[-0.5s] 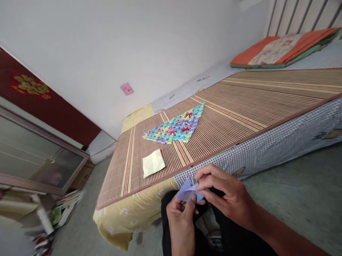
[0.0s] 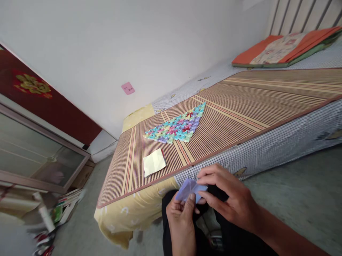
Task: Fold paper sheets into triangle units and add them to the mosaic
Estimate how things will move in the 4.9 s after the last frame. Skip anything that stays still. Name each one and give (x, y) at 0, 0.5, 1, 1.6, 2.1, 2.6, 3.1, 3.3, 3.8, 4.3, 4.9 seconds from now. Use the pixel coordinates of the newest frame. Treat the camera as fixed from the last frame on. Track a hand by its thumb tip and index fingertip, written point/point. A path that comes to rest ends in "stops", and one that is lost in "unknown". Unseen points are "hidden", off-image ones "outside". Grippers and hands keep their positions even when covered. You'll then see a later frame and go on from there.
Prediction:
lavender paper sheet: (190, 191) (188, 191) (189, 191) (192, 192) (188, 189) (188, 185) (186, 187) (186, 187) (187, 189) (185, 188) (181, 190)
left hand: (196, 193)/(196, 193) (196, 193)/(197, 196) (196, 194)/(199, 197) (199, 195)/(201, 200) (197, 192)/(195, 189) (182, 190)/(184, 187) (187, 186)/(186, 183) (186, 187)/(185, 182) (188, 188)/(192, 186) (189, 189)/(188, 183) (185, 185)/(185, 187)
right hand: (202, 189)/(198, 185) (202, 188)/(193, 187) (202, 201)/(194, 198) (200, 189)/(197, 192) (200, 190)/(193, 195) (203, 190)/(192, 194) (197, 176)/(202, 188) (195, 178)/(197, 188) (192, 182)/(194, 187) (195, 181)/(192, 184) (194, 177)/(194, 186)

